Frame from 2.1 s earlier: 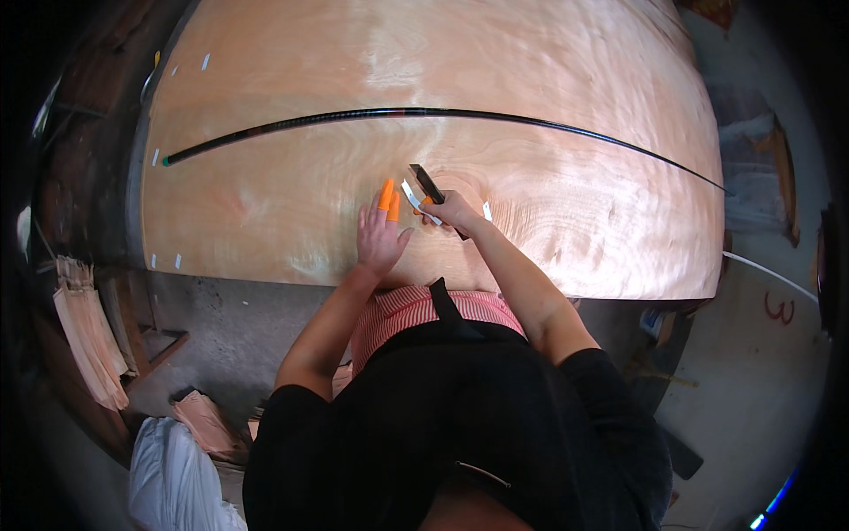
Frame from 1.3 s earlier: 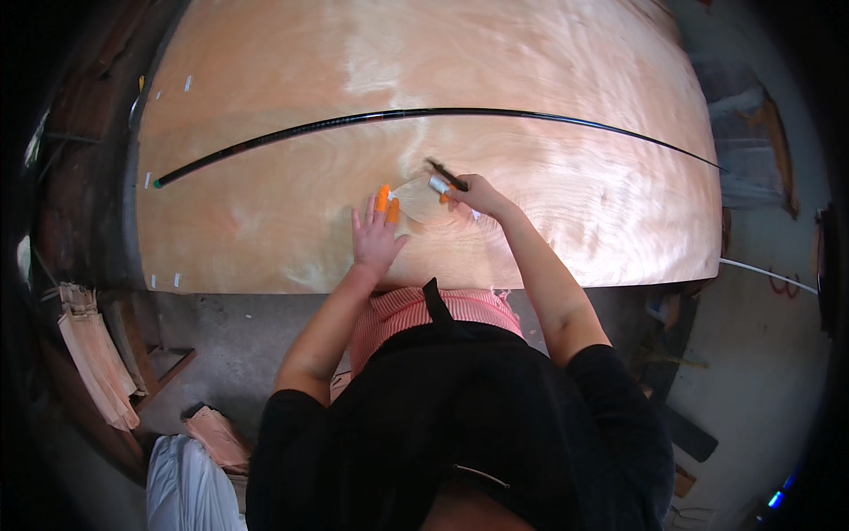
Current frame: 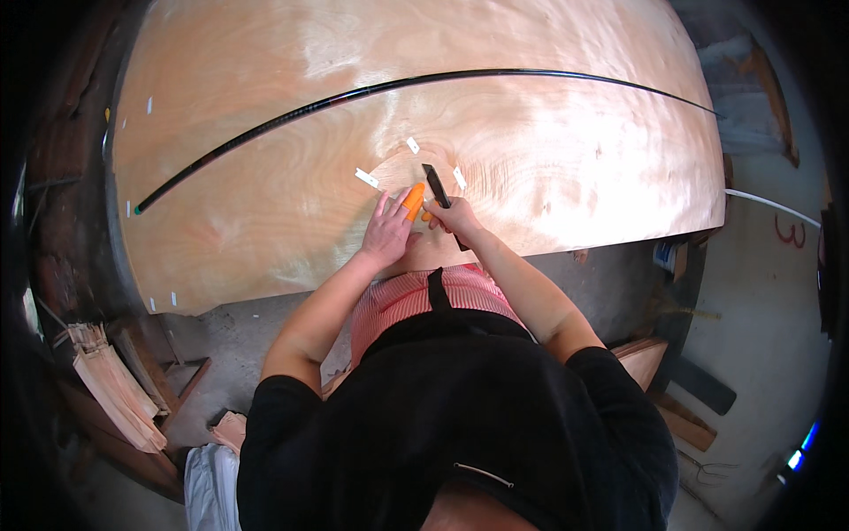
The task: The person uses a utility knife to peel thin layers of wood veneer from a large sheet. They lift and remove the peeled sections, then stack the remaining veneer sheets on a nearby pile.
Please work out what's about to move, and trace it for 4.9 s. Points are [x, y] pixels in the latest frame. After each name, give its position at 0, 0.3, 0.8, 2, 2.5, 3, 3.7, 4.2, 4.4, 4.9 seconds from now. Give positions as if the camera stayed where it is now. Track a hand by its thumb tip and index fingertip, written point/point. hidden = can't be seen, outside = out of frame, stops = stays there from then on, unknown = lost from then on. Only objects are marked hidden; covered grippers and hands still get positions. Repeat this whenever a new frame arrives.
black utility knife: [440, 196] [486, 234] [415, 288] [210, 351] [147, 316] [123, 300] [157, 204] [162, 211] [112, 159] [143, 20]
long black rod with green cap: [424, 78] [424, 78] [424, 78] [424, 78] [424, 78] [424, 78] [424, 78] [412, 117] [318, 64] [225, 55]
large veneer sheet with taped patch: [418, 113] [418, 113] [418, 113] [418, 113] [418, 113] [418, 113] [418, 113] [418, 113] [418, 113] [322, 35]
left hand: [415, 231]/[416, 203] [424, 248]/[426, 219] [350, 327]/[348, 311] unknown
right hand: [428, 204]/[432, 216] [475, 235]/[469, 245] [411, 295]/[413, 296] [213, 360]/[216, 357] [151, 328]/[155, 325] [126, 310]/[128, 309] [154, 216]/[157, 203] [159, 207]/[167, 202] [110, 169]/[112, 157] [138, 33]/[143, 15]

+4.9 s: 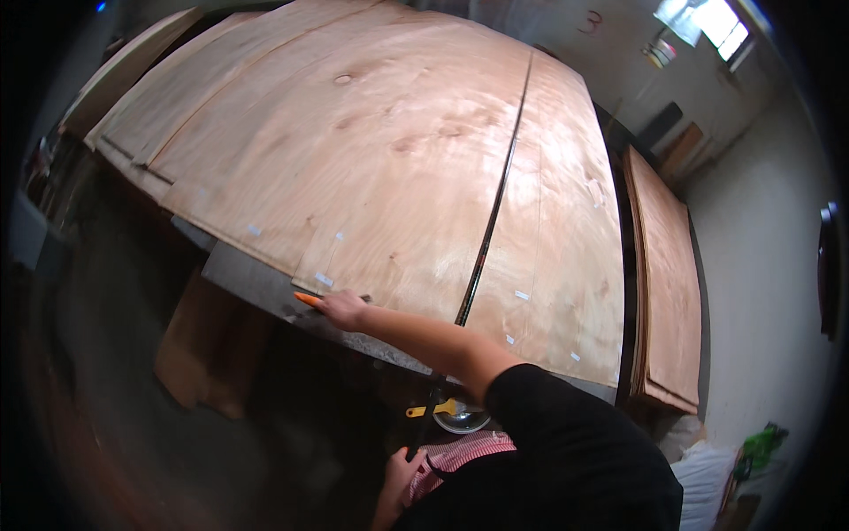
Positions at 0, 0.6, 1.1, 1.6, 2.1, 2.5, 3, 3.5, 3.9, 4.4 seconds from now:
black utility knife: [318, 297] [505, 291] [554, 355] [577, 333] [644, 355] [681, 392] [708, 396] [721, 387] [722, 396] [722, 394]
long black rod with green cap: [488, 236] [498, 190] [473, 372] [547, 380] [604, 386] [657, 418] [701, 417] [717, 404] [712, 415] [715, 411]
large veneer sheet with taped patch: [484, 192] [507, 212] [524, 222] [556, 221] [565, 239] [614, 266] [650, 281] [667, 293] [672, 306] [681, 315]
left hand: [424, 452]/[417, 454] [434, 432]/[429, 437] [485, 382]/[474, 380] [587, 394]/[575, 376] [558, 399]/[553, 396] [612, 396]/[603, 402] [622, 371]/[616, 387] [630, 361]/[629, 370] [643, 369]/[641, 369] [668, 368]/[666, 368]
right hand: [334, 314]/[304, 295] [495, 296]/[488, 295] [551, 361]/[544, 358] [573, 345]/[565, 341] [638, 351]/[636, 358] [679, 388]/[677, 391] [704, 397]/[701, 396] [717, 387]/[716, 385] [719, 396]/[718, 399] [718, 394]/[718, 396]

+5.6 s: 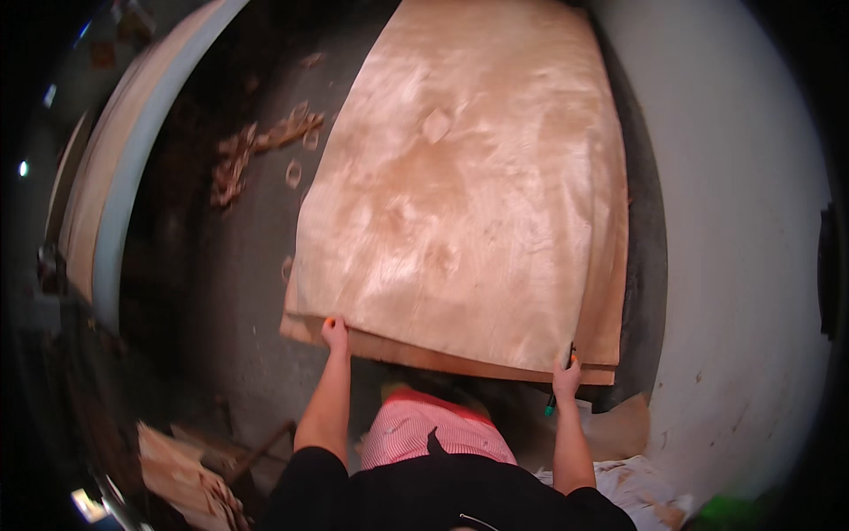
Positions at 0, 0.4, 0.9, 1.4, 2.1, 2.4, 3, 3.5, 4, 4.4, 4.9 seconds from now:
black utility knife: [570, 357] [567, 352] [536, 347] [536, 352] [535, 384] [551, 425] hidden hidden hidden hidden hidden
long black rod with green cap: [552, 401] [554, 388] [526, 376] [525, 384] [536, 378] [556, 404] [615, 274] [515, 242] [400, 240] [451, 260] [462, 250]
large veneer sheet with taped patch: [464, 179] [440, 217] [429, 229] [433, 242] [437, 254] [467, 240] [488, 198] [466, 182] [465, 197] stops
left hand: [338, 318]/[341, 322] [345, 327]/[349, 328] [345, 327]/[347, 329] [342, 330]/[346, 333] [354, 325]/[367, 338] [352, 322]/[361, 335] [412, 346]/[399, 341] [335, 345]/[329, 339] [277, 399]/[274, 395] [261, 376]/[261, 368] [223, 391]/[222, 389]
right hand: [557, 357]/[568, 355] [553, 357]/[569, 352] [523, 355]/[538, 349] [525, 360]/[540, 349] [526, 380]/[531, 386] [544, 421]/[549, 428] [564, 452]/[570, 457] [464, 439]/[475, 436] [400, 447]/[412, 442] [414, 458]/[426, 456] [414, 426]/[425, 421]

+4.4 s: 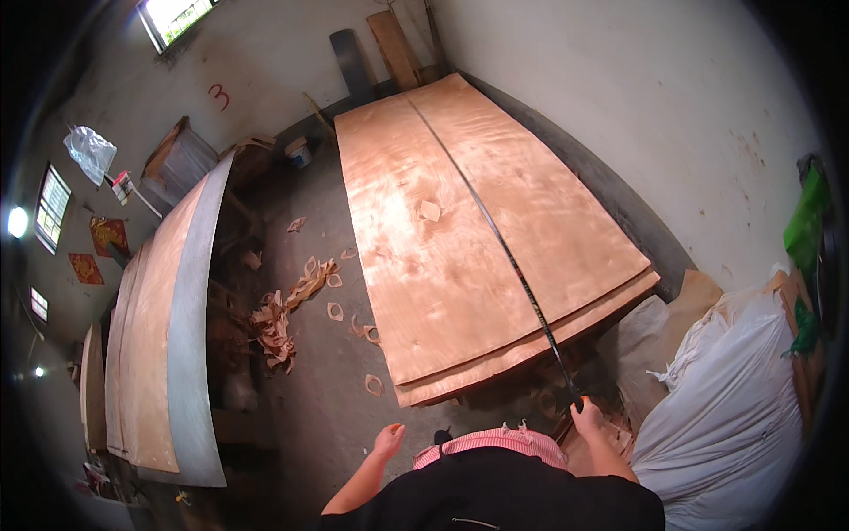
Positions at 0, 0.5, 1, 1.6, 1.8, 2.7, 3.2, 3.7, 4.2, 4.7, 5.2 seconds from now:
black utility knife: hidden hidden hidden hidden hidden hidden hidden hidden [295, 354] [244, 352] [206, 345]
long black rod with green cap: [499, 236] [502, 235] [439, 270] [515, 244] [547, 251] [450, 288] [422, 270] [347, 272] [228, 296] [198, 309] [179, 307]
left hand: [403, 427]/[399, 426] [366, 470]/[364, 474] [398, 459]/[393, 458] [408, 469]/[404, 469] [409, 465]/[405, 465] [424, 474]/[421, 478] [410, 483]/[409, 485] [343, 459]/[346, 460] [287, 459]/[293, 462] [225, 448]/[227, 451] [187, 458]/[181, 466]
right hand: [574, 404]/[583, 399] [557, 388]/[562, 380] [530, 430]/[535, 420] [579, 411]/[586, 404] [595, 415]/[601, 410] [500, 434]/[505, 429] [502, 418]/[508, 414] [433, 400]/[438, 398] [294, 367]/[298, 365] [240, 356]/[246, 359] [207, 351]/[211, 356]

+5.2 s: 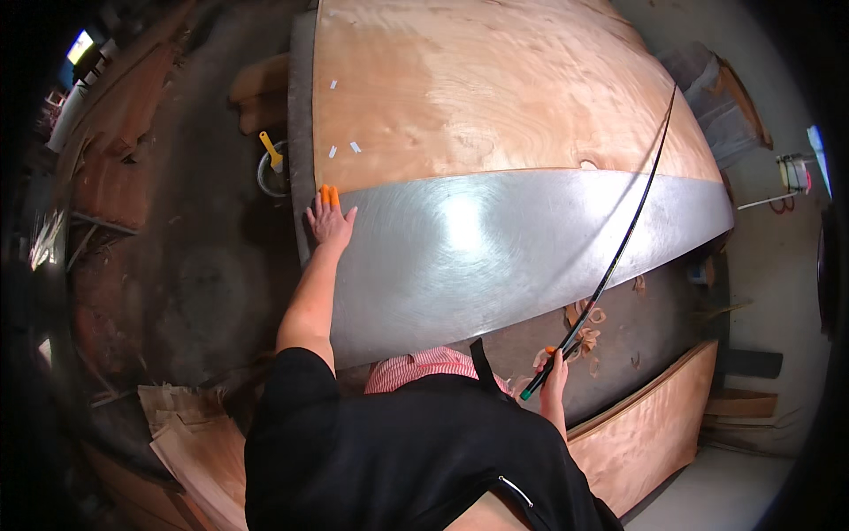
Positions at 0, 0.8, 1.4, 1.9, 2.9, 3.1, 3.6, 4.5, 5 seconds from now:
black utility knife: [569, 352] [557, 337] [558, 338] [567, 337] [493, 329] [482, 332] [445, 373] [388, 418] [411, 426]
long black rod with green cap: [627, 236] [624, 224] [625, 224] [621, 232] [500, 137] [511, 126] stops
large veneer sheet with edge hole: [497, 86] [487, 94] [494, 78] [496, 132] [499, 162] stops
small veneer piece with leaf-shaped cutout: hidden hidden hidden hidden hidden hidden hidden [221, 465] [239, 457]
left hand: [353, 208]/[331, 188] [316, 136]/[308, 139] [305, 115]/[313, 115] [350, 274]/[353, 278] [359, 220]/[348, 207] [369, 285]/[360, 267] [355, 447]/[341, 438] [209, 470]/[203, 467] [259, 462]/[262, 462]
right hand: [560, 351]/[550, 351] [549, 334]/[542, 334] [547, 336]/[544, 337] [561, 330]/[552, 333] [488, 339]/[492, 323] [477, 348]/[483, 324] [447, 385]/[442, 369] [395, 428]/[393, 420] [414, 434]/[414, 426]

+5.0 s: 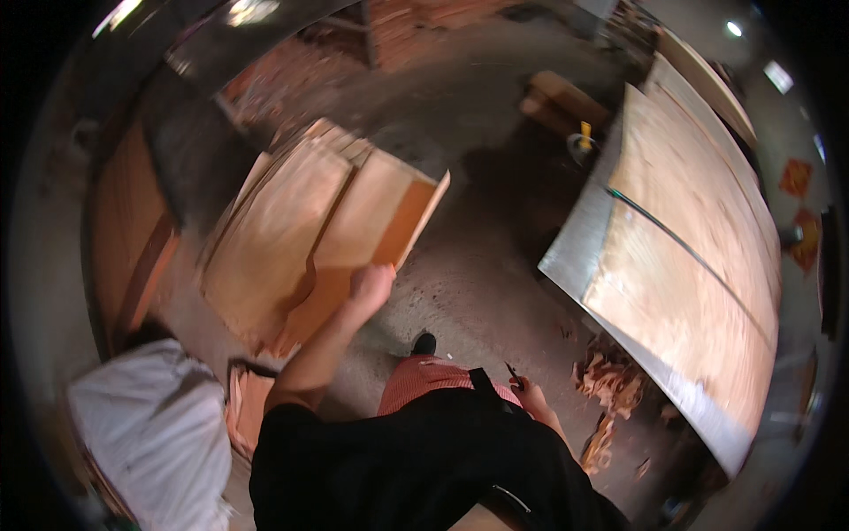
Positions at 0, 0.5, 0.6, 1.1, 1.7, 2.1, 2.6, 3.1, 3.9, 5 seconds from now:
black utility knife: [516, 378] [564, 441] [571, 454] [617, 461] [696, 407] [704, 379] [700, 381] [700, 382] [708, 391] [688, 382]
small veneer piece with leaf-shaped cutout: [371, 252] [543, 410] [562, 429] [634, 398] [699, 347] [702, 332] [692, 334] stops
left hand: [387, 276]/[384, 280] [528, 415]/[530, 412] [550, 421]/[552, 418] [656, 365]/[657, 361] [709, 301]/[707, 297] [693, 356]/[701, 343] [679, 383]/[686, 362] [678, 383]/[686, 363] [681, 371]/[687, 355] [686, 373]/[688, 355]
right hand: [513, 386]/[514, 382] [562, 437]/[561, 430] [571, 448]/[570, 442] [619, 455]/[616, 450] [693, 403]/[691, 404] [700, 380]/[697, 383] [698, 384]/[696, 388] [699, 384]/[697, 388] [704, 392]/[705, 389] [693, 392]/[690, 385]

